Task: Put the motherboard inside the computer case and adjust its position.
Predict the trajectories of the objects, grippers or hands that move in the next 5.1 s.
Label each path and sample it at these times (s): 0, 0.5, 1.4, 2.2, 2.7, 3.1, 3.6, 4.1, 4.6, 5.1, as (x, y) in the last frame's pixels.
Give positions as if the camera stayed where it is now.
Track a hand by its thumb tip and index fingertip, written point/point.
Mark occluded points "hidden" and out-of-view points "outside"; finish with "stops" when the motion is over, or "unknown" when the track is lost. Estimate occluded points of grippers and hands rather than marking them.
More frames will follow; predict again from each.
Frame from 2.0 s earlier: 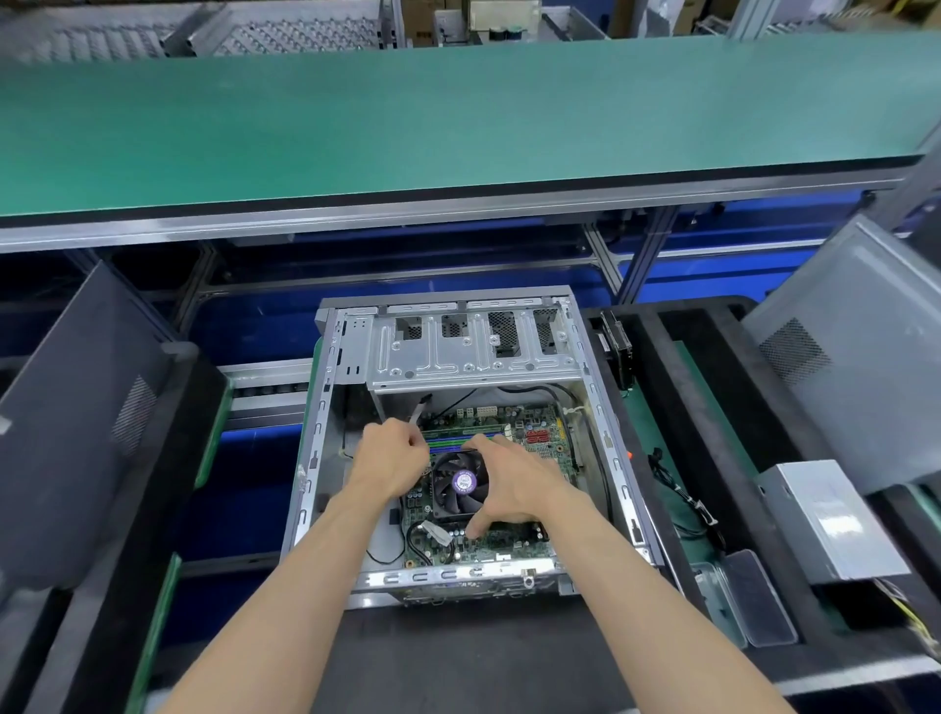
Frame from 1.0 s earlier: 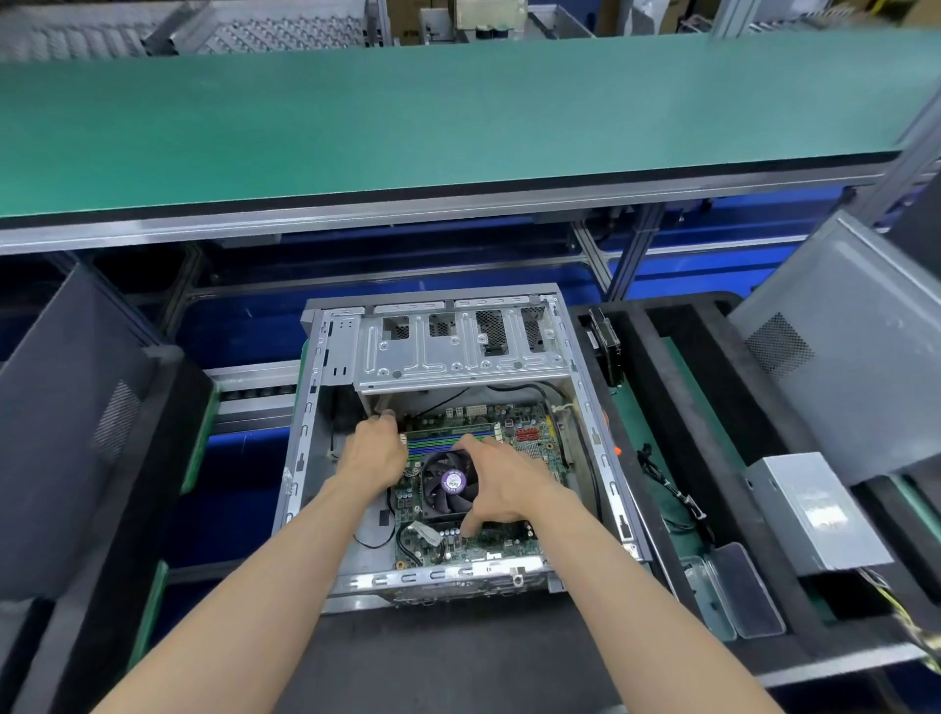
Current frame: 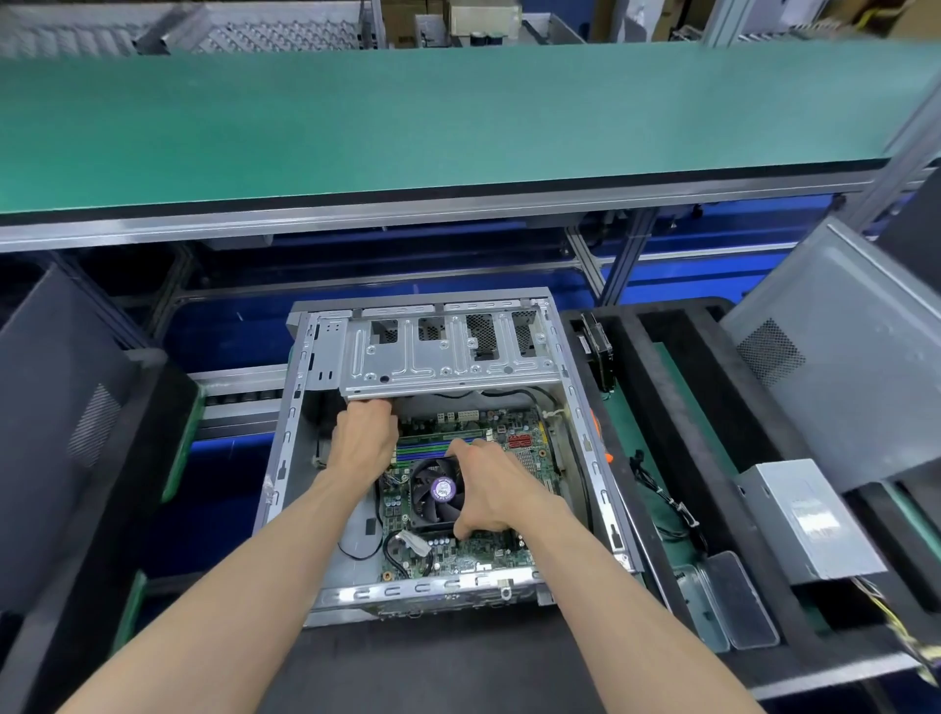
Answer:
left hand: (379, 415)/(378, 431) (362, 439)/(383, 428) (422, 439)/(381, 445) (395, 383)/(392, 382) (412, 374)/(409, 367) (410, 374)/(406, 369) (406, 385)/(402, 379) stops
right hand: (454, 539)/(454, 451) (422, 471)/(459, 445) (489, 446)/(525, 491) (420, 501)/(428, 436) (436, 535)/(435, 446) (436, 542)/(434, 454) (447, 550)/(434, 464) (445, 549)/(440, 470) (457, 549)/(449, 473) (458, 548)/(452, 476)

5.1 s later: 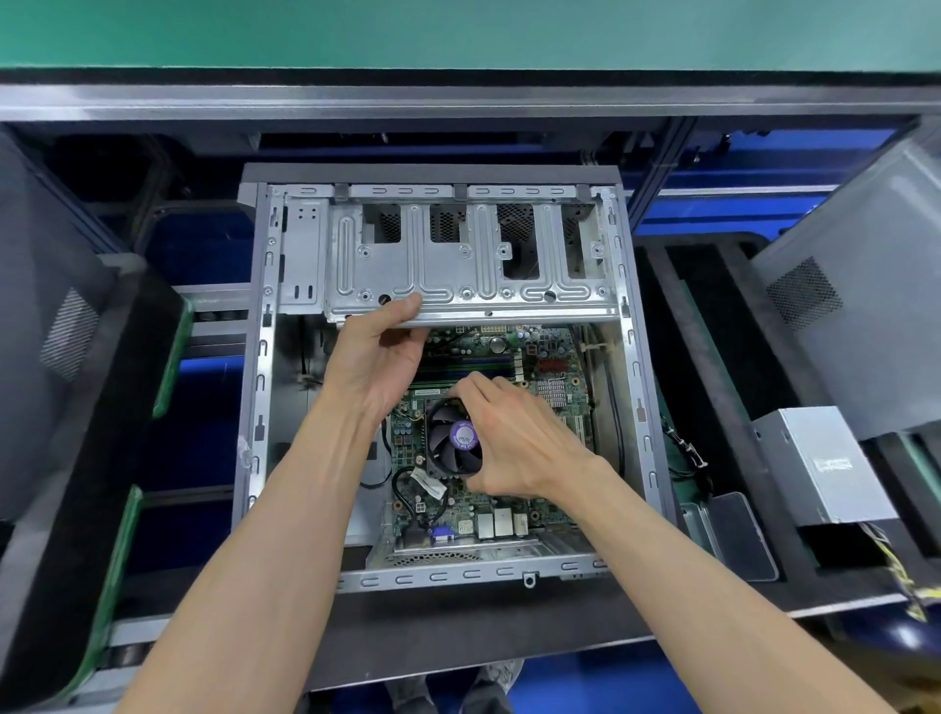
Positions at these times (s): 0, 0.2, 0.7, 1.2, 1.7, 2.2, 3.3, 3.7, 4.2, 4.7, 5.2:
right hand: (470, 477)/(466, 404) (468, 479)/(463, 403) (468, 477)/(463, 401) (468, 477)/(465, 404) (470, 475)/(469, 408) (467, 478)/(461, 399) (470, 472)/(467, 405) (504, 367)/(520, 368) (563, 386)/(568, 392) (527, 358)/(547, 391) (463, 480)/(455, 387)

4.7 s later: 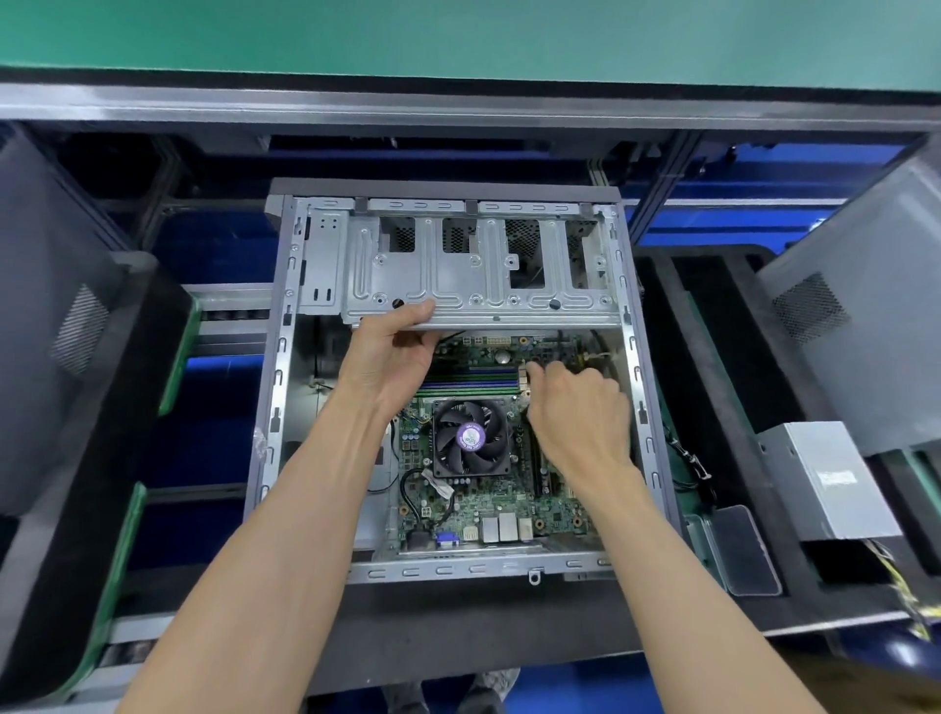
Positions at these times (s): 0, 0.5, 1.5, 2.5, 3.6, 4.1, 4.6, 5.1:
left hand: (436, 306)/(430, 299) (436, 305)/(431, 300) (437, 305)/(429, 298) (438, 304)/(433, 298) (385, 369)/(412, 367) (430, 365)/(423, 387) (392, 361)/(413, 357) (470, 374)/(483, 374)
right hand: (536, 366)/(554, 400) (468, 486)/(463, 393) (478, 486)/(480, 422) (476, 482)/(471, 404) (472, 492)/(466, 411) (457, 405)/(477, 381) (543, 398)/(551, 379) (539, 395)/(539, 383)

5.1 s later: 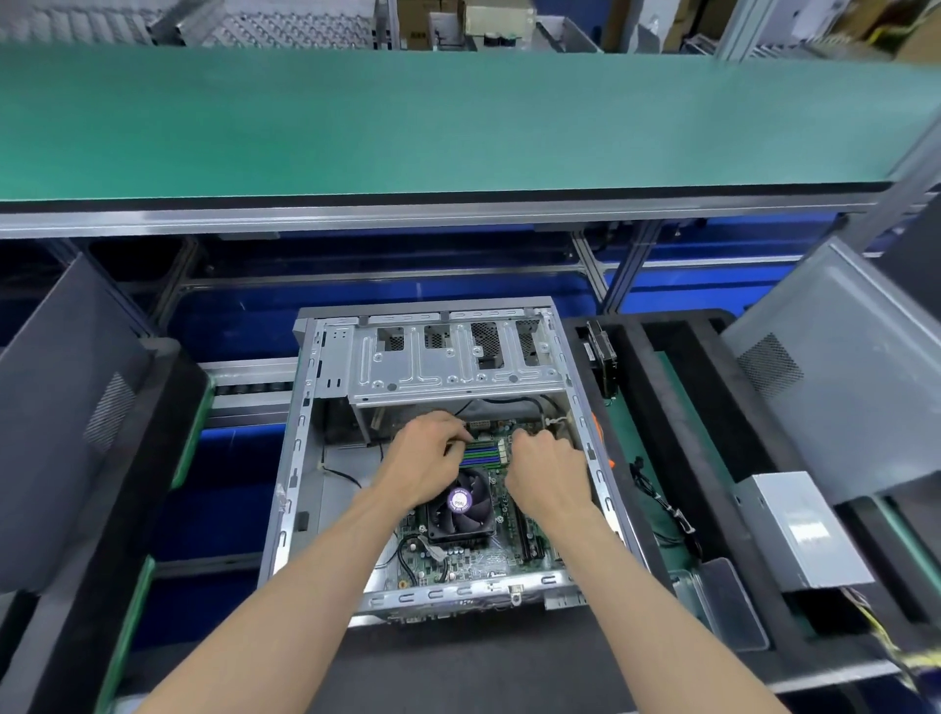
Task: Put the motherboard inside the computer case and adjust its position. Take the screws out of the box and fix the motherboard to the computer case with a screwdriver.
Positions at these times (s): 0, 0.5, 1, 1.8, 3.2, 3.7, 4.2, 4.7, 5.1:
clear plastic screw box: (719, 607) (719, 607) (719, 607) (718, 615) (690, 445) (579, 421) (599, 433) (606, 428) (572, 401)
loose black cable bundle: (665, 506) (665, 506) (665, 506) (662, 505) (671, 421) (699, 420) (605, 400) (738, 539) (738, 539)
handful of small screws: hidden hidden hidden (684, 629) (639, 471) (525, 451) (540, 458) (538, 452) (515, 442)
left hand: (457, 440)/(470, 439) (528, 419)/(543, 417) (699, 499)/(706, 500) (675, 560)/(678, 555) (613, 423)/(616, 428) (513, 407)/(518, 420) (562, 375)/(541, 408) (552, 348)/(565, 363) (534, 429)/(542, 428)
right hand: (520, 457)/(520, 446) (542, 424)/(534, 418) (734, 545)/(730, 528) (750, 593)/(757, 578) (736, 419)/(736, 438) (602, 398)/(569, 412) (628, 410)/(595, 424) (638, 401)/(601, 418) (590, 373)/(556, 393)

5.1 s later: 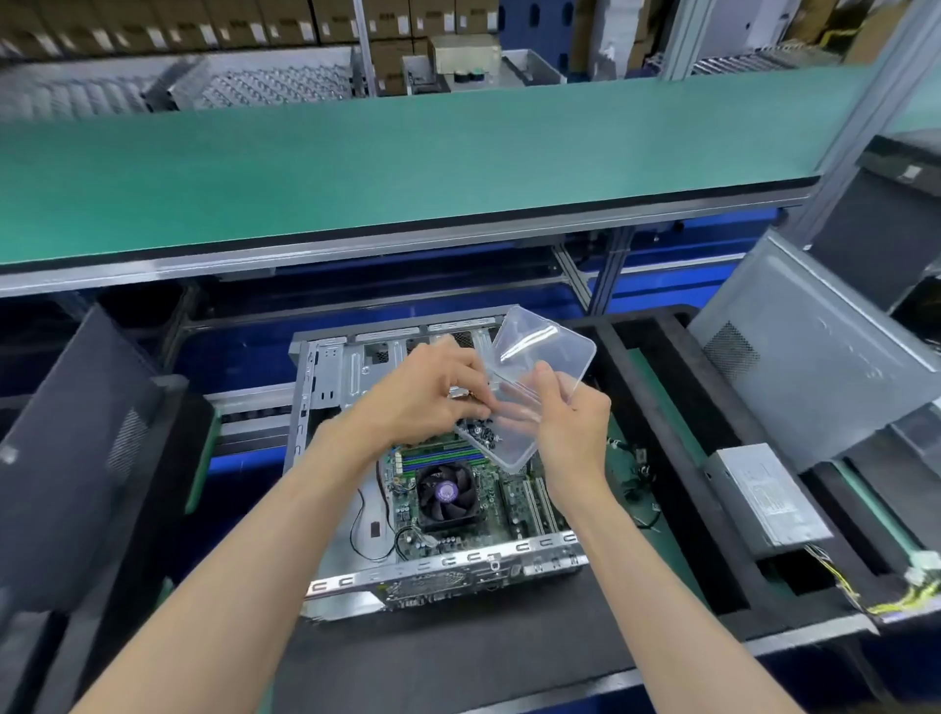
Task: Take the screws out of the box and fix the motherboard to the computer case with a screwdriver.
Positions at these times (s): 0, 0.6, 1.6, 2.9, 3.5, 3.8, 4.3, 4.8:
clear plastic screw box: (525, 387) (523, 380) (529, 378) (536, 382) (543, 379) stops
handful of small screws: (482, 428) (480, 426) (485, 424) (497, 428) (509, 427) (515, 370) (512, 417) (506, 336)
left hand: (494, 413)/(500, 411) (489, 403)/(487, 407) (482, 406)/(507, 409) (502, 417)/(521, 413) (519, 424)/(531, 411) (519, 375)/(511, 382) (518, 416)/(530, 410) (516, 342)/(500, 345)
right hand: (537, 361)/(511, 381) (531, 356)/(510, 381) (541, 353)/(518, 371) (551, 360)/(529, 376) (558, 356)/(535, 373) (560, 353)/(535, 372) (563, 354)/(538, 371) (570, 352)/(544, 372)

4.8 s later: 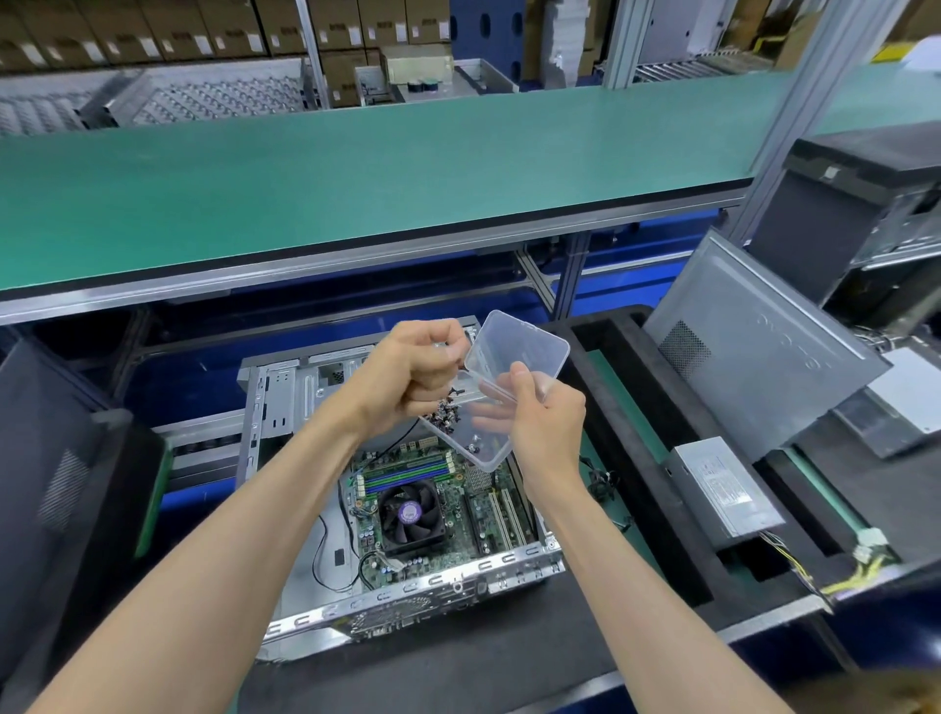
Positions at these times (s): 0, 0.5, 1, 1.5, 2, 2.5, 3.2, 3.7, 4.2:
handful of small screws: (453, 353) (473, 437) (444, 343) (445, 387) (453, 391) (448, 395) (447, 401) (419, 359) (447, 403)
left hand: (462, 360)/(444, 365) (482, 447)/(476, 442) (448, 341)/(439, 349) (438, 386)/(453, 393) (458, 392)/(460, 395) (434, 386)/(458, 391) (445, 387)/(451, 392) (426, 354)/(410, 371) (432, 392)/(446, 397)

